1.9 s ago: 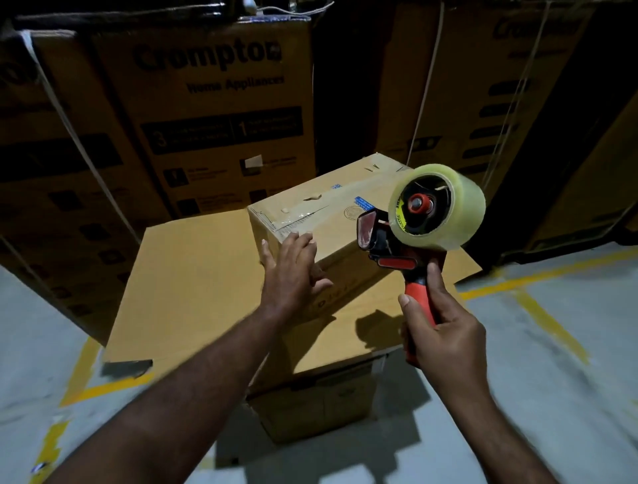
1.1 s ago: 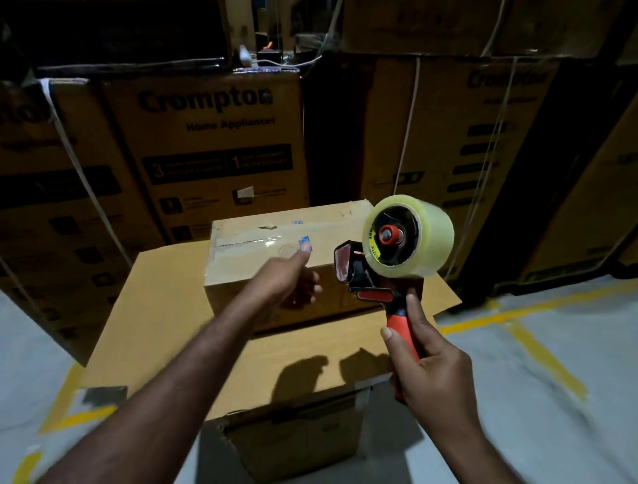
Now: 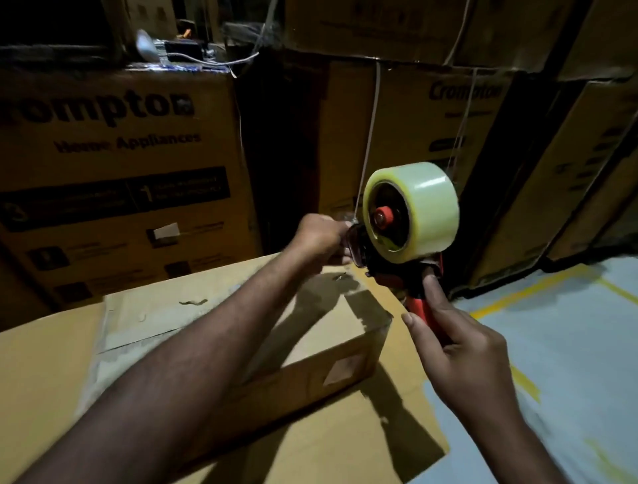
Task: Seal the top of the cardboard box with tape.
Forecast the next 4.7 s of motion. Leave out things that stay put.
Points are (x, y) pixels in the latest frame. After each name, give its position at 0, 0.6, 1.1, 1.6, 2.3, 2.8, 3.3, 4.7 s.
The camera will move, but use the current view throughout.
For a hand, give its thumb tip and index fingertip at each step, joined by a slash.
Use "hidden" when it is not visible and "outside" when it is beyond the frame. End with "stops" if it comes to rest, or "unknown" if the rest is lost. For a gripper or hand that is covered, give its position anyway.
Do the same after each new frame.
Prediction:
red-handled tape dispenser with clear tape roll: (404, 245) (390, 265) (384, 275) (388, 281) (395, 284) (415, 324) (425, 340) (435, 392)
left hand: (348, 225)/(348, 234) (317, 231)/(315, 232) (322, 233)/(320, 237) (316, 234)/(305, 226) (339, 240)/(335, 241) (360, 299)/(370, 271) (368, 344)/(377, 309) (394, 361)/(383, 300)
right hand: (406, 322)/(430, 272) (395, 327)/(406, 279) (397, 346)/(404, 294) (391, 355)/(400, 299) (413, 338)/(417, 282) (422, 405)/(437, 335) (434, 419)/(447, 356) outside/(457, 433)

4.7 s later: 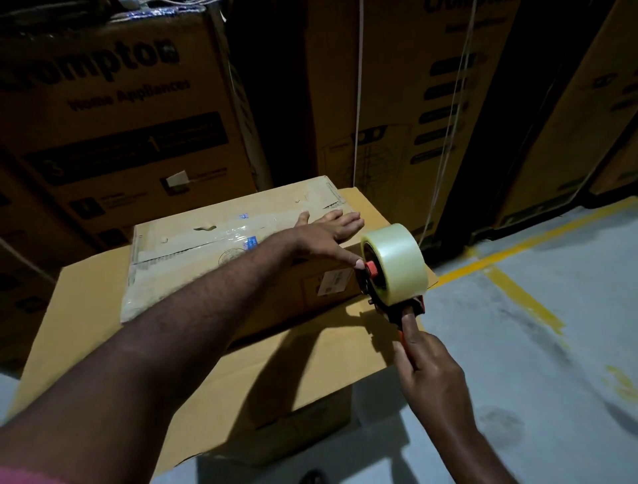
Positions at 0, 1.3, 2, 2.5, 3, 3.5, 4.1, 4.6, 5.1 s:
red-handled tape dispenser with clear tape roll: (393, 281) (389, 277) (411, 284) (408, 251) (367, 241) (318, 254) (310, 256) stops
pale cardboard box with blue sticker: (239, 264) (239, 264) (239, 264) (239, 264) (184, 255) (156, 242) (165, 245) stops
left hand: (361, 262)/(361, 217) (363, 262)/(353, 215) (365, 236)/(347, 225) (347, 253)/(341, 214) (331, 260)/(299, 212) (244, 284)/(239, 246) (200, 283)/(190, 256) (180, 269)/(166, 258) (186, 272)/(178, 258)
right hand: (394, 352)/(407, 309) (383, 327)/(399, 290) (402, 319)/(422, 293) (391, 280)/(417, 256) (353, 254)/(362, 236) (312, 262)/(311, 252) (221, 244)/(221, 209) (235, 268)/(222, 221) (229, 260)/(223, 221)

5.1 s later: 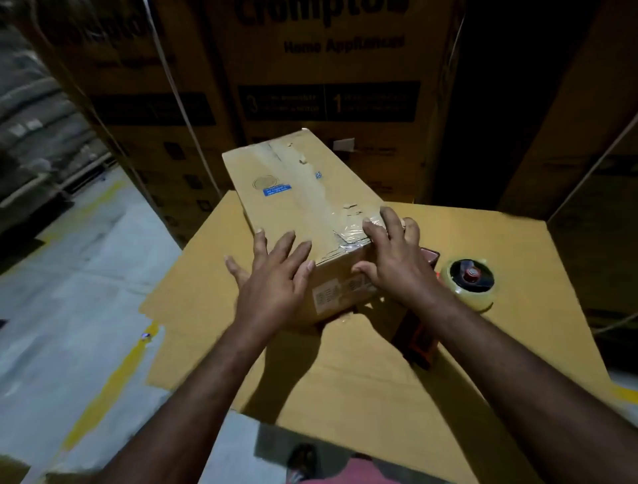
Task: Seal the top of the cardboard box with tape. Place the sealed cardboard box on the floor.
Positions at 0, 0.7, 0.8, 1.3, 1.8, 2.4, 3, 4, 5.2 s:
pale cardboard box with blue sticker: (307, 222) (307, 222) (307, 222) (304, 221) (308, 224) (289, 227) (272, 228) (262, 221) (256, 228)
left hand: (307, 260)/(306, 239) (351, 251)/(327, 240) (353, 255)/(336, 222) (337, 228)/(328, 210) (294, 165)/(286, 154) (260, 156)/(246, 149) (186, 215)/(175, 201) (207, 299)/(183, 260) (207, 192)/(206, 207)
right hand: (353, 264)/(366, 217) (347, 257)/(368, 219) (349, 264)/(368, 219) (330, 277)/(335, 219) (331, 280)/(336, 226) (336, 246)/(376, 225) (333, 190)/(369, 174) (188, 281)/(204, 236) (229, 249)/(303, 246)

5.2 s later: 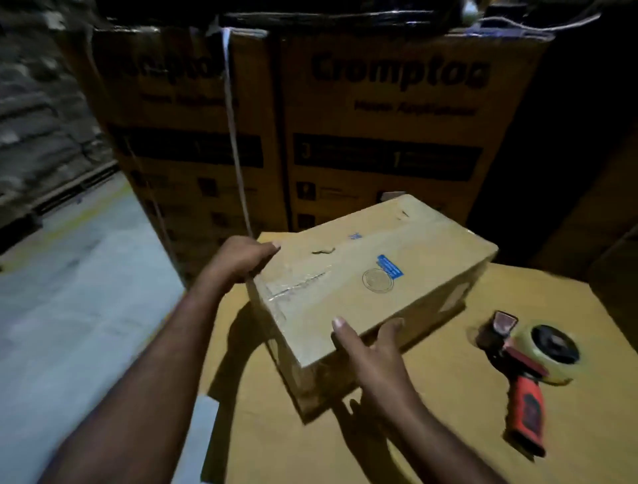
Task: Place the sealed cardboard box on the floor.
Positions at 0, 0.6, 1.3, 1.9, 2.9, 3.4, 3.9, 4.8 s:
pale cardboard box with blue sticker: (367, 294) (536, 247) outside outside outside outside stops
left hand: (280, 243)/(272, 258) (475, 166)/(483, 171) outside outside (545, 459)/(537, 447) unknown
right hand: (339, 318)/(399, 310) outside unknown

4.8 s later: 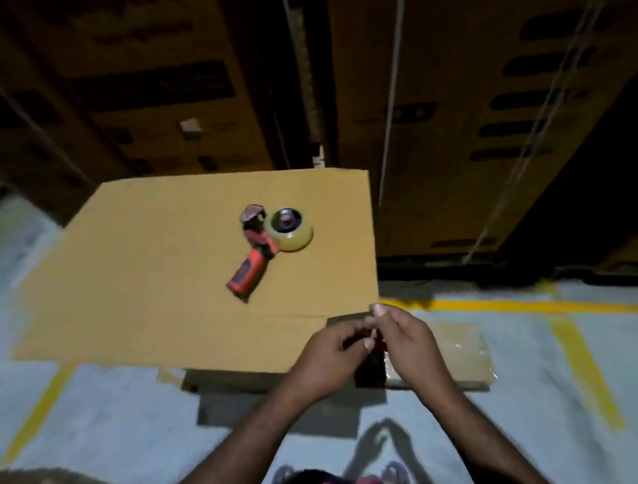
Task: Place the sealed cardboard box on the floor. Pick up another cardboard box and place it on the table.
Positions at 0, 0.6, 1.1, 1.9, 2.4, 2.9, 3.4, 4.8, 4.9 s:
yellow-brown cardboard box with torn seam: hidden outside outside outside outside hidden outside (37, 226) (41, 226)
left hand: (370, 341)/(379, 322) outside outside unknown
right hand: (375, 308)/(367, 317) outside outside outside outside unknown

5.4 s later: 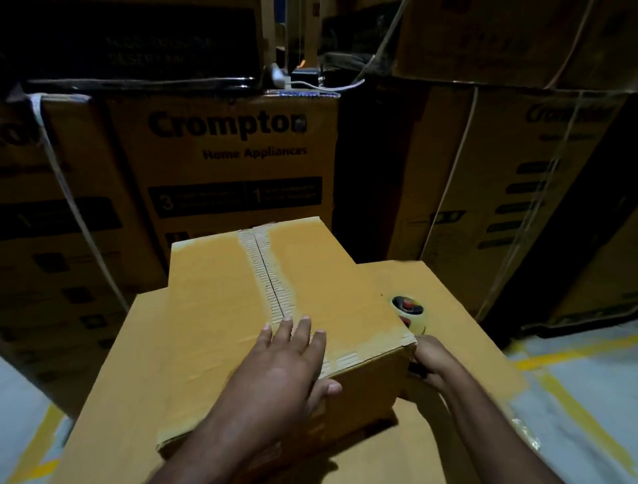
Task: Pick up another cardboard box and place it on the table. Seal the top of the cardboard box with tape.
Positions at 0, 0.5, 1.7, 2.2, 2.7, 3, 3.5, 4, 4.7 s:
red-handled tape dispenser with clear tape roll: (409, 324) (496, 207) (313, 214) (284, 231) (285, 238) (287, 241) (278, 238) (308, 265) (308, 265)
yellow-brown cardboard box with torn seam: (279, 334) (303, 324) (309, 324) stops
left hand: (349, 383)/(322, 326) (405, 313)/(370, 305) (261, 225)/(266, 225) (247, 216)/(246, 219) (235, 220)/(238, 224) (232, 245)/(240, 247) (258, 230)/(245, 247) (261, 229)/(247, 246) (280, 309)/(276, 276)
right hand: (397, 342)/(395, 349) (495, 241)/(503, 217) (298, 268)/(322, 217) (280, 280)/(290, 225) (282, 299)/(293, 238) (285, 296)/(294, 239) (278, 274)/(290, 224) (318, 307)/(312, 242) (319, 315)/(321, 251)

